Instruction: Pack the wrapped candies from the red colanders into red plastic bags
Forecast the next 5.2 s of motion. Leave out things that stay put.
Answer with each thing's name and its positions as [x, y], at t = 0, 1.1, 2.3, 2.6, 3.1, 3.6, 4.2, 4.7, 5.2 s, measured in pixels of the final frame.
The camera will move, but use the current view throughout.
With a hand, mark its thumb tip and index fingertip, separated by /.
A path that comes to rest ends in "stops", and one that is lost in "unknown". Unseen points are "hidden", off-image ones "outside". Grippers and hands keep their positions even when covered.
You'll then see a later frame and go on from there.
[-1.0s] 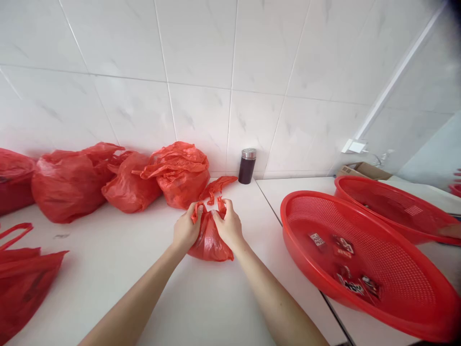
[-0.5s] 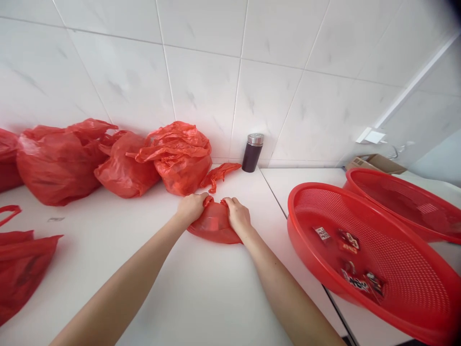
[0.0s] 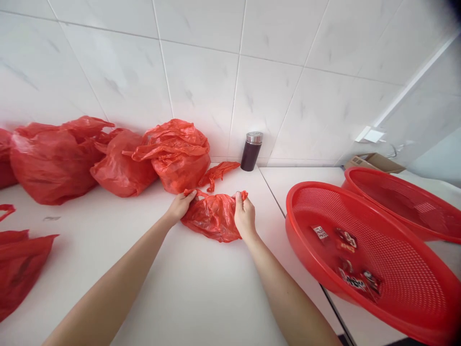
red plastic bag: [213, 216] [212, 231] [207, 247] [211, 238] [217, 248] [224, 243] [234, 259] [231, 260] [172, 258]
left hand: [199, 191]/[199, 199] [203, 216]/[204, 216] [205, 225]/[202, 227] [198, 222]/[192, 230] [204, 228]/[204, 227] [205, 241]/[223, 229] [211, 293]/[226, 300] [198, 270]/[213, 276] [168, 236]/[175, 223]
right hand: [239, 194]/[230, 200] [218, 211]/[221, 200] [225, 212]/[222, 214] [232, 206]/[234, 207] [217, 215]/[214, 212] [230, 202]/[230, 197] [247, 206]/[239, 197] [241, 189]/[241, 189] [213, 190]/[209, 169]

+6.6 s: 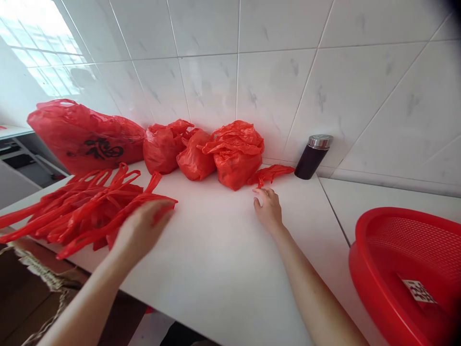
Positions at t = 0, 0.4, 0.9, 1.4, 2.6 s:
red plastic bag: [133, 216] [147, 210] stops
red plastic bag: [271, 174] [271, 174] [271, 181] [268, 199] [253, 221]
left hand: [173, 211]/[171, 205] [183, 218]/[177, 210] [244, 204]/[246, 196] [237, 199]/[242, 193] [236, 208]/[233, 199]
right hand: [256, 199]/[253, 191] [255, 202]/[255, 195] [261, 198]/[259, 197] [306, 221]/[316, 230] [292, 227]/[283, 220]

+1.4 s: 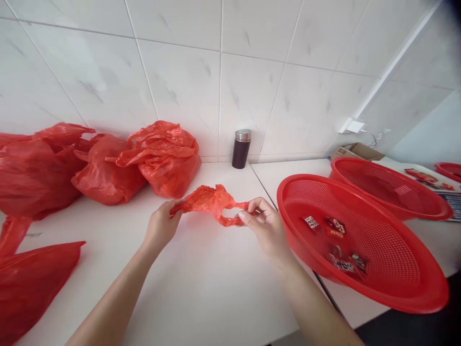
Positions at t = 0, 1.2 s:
red plastic bag: [209, 201] [199, 229]
left hand: [179, 210]/[185, 202] [177, 223]/[174, 213]
right hand: [241, 212]/[251, 216] [235, 219]/[227, 215]

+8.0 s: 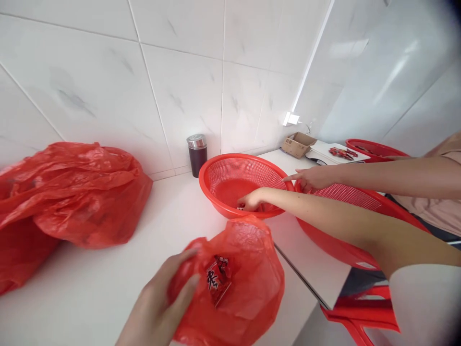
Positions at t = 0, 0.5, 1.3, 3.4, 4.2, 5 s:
red plastic bag: [232, 284] [272, 252] [208, 283] outside [160, 307] [167, 251]
handful of wrapped candies: [242, 198] [240, 193] [196, 272] hidden hidden hidden
left hand: [201, 275]/[199, 250] [239, 208]/[242, 214] unknown

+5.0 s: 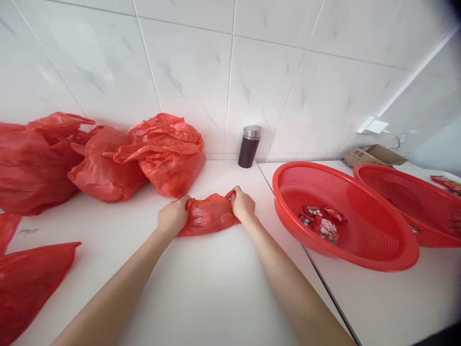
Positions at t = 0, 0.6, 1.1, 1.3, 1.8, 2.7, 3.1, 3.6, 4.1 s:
red plastic bag: [209, 214] [210, 211] [207, 219] [207, 222] [192, 239] [46, 310] stops
red plastic bag: hidden hidden hidden hidden hidden [178, 143] [186, 138] [216, 202] [230, 225]
red plastic bag: hidden hidden hidden hidden hidden [166, 127] [181, 93] [184, 114] [186, 131]
left hand: [184, 207]/[191, 203] [187, 202]/[190, 201] [167, 223]/[169, 229] [170, 222]/[171, 229] [191, 217]/[192, 217] [160, 133]/[167, 128] [162, 94]/[161, 98] [170, 115]/[162, 115] [207, 218]/[205, 202]
right hand: [235, 195]/[231, 196] [236, 194]/[232, 193] [243, 195]/[240, 192] [242, 194]/[239, 192] [239, 187]/[239, 185] [229, 192]/[230, 190] [230, 189]/[229, 187] [249, 179]/[246, 179] [257, 185]/[254, 184]

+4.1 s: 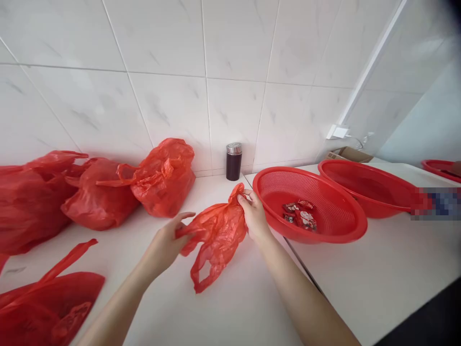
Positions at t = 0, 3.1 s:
red plastic bag: [219, 235] [272, 319]
handful of wrapped candies: [300, 214] [250, 262]
left hand: [195, 231]/[194, 217] [211, 268]/[206, 240]
right hand: [239, 195]/[237, 194] [246, 274]/[233, 244]

